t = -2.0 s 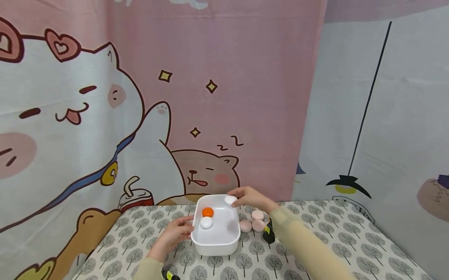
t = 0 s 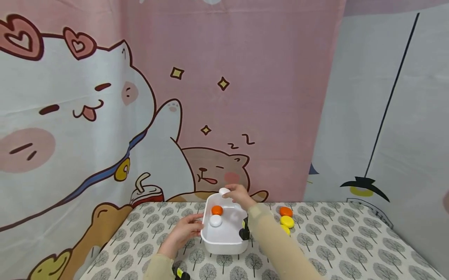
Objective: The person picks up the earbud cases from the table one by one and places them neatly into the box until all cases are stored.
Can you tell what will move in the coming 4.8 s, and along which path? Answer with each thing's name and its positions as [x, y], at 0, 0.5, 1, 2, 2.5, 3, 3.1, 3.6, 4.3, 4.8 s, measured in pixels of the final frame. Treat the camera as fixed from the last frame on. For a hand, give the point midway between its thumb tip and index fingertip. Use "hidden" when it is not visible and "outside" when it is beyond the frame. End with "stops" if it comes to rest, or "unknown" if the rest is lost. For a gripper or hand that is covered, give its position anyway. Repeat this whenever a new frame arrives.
white earbud case: [224, 191] [227, 195] [228, 196] [233, 208] stops
right hand: [228, 192] [231, 195] [232, 196] [233, 197] [243, 187] [265, 182] [269, 185] [284, 208] [291, 224] [287, 227]

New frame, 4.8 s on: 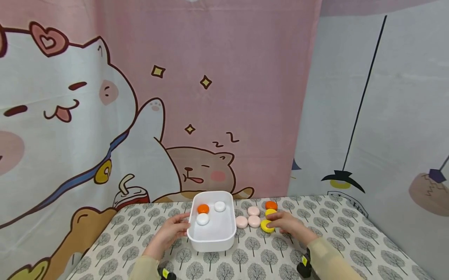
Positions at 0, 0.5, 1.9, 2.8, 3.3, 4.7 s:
yellow earbud case: [267, 226] [267, 226] [268, 212] [255, 201] [244, 197] [221, 195]
right hand: [271, 222] [271, 226] [272, 213] [258, 202] [247, 198] [224, 197]

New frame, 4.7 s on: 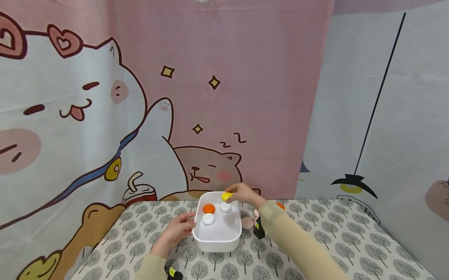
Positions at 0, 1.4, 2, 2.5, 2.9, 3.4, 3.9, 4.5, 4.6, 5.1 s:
yellow earbud case: [227, 196] [219, 200] [217, 202] [217, 210] [216, 208] [216, 211] [216, 211] [219, 213] stops
right hand: [230, 197] [222, 201] [221, 203] [222, 204] [221, 205] [216, 206] [216, 206] [219, 199] [224, 195] [260, 193]

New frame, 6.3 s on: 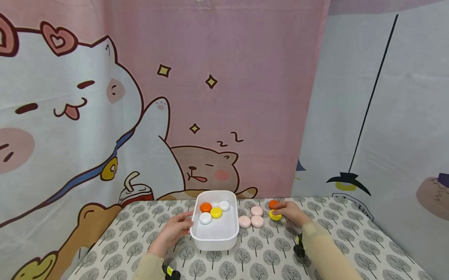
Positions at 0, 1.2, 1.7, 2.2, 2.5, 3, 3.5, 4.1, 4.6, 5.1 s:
yellow earbud case: [276, 215] [276, 213] [275, 208] [274, 200] [274, 195] [272, 192] [268, 187] [260, 190] [250, 189] [240, 191]
right hand: [278, 212] [279, 215] [279, 210] [277, 201] [277, 197] [274, 193] [271, 190] [263, 192] [253, 191] [243, 193]

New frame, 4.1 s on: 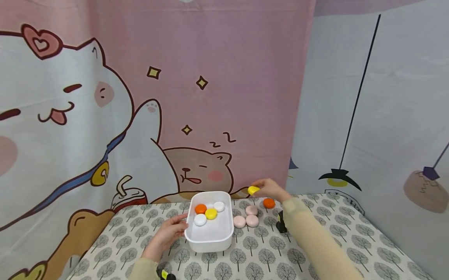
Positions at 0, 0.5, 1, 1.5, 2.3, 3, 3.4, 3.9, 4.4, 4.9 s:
yellow earbud case: [254, 190] [244, 189] [234, 191] [225, 197] [218, 199] [223, 214] stops
right hand: [257, 191] [247, 191] [237, 193] [228, 199] [222, 201] [224, 204] [229, 200] [257, 191] [274, 194] [272, 198]

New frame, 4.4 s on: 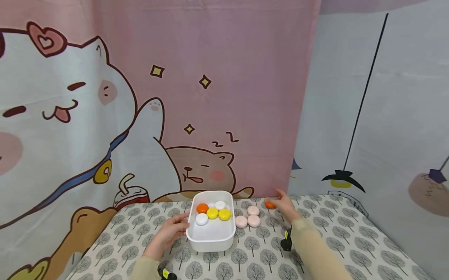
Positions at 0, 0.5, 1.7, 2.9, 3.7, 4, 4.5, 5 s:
orange earbud case: [270, 204] [270, 203] [270, 202] [268, 201] [266, 197] [265, 195] [262, 193] [257, 192]
right hand: [276, 194] [275, 199] [273, 203] [272, 201] [270, 197] [269, 196] [265, 193] [259, 192]

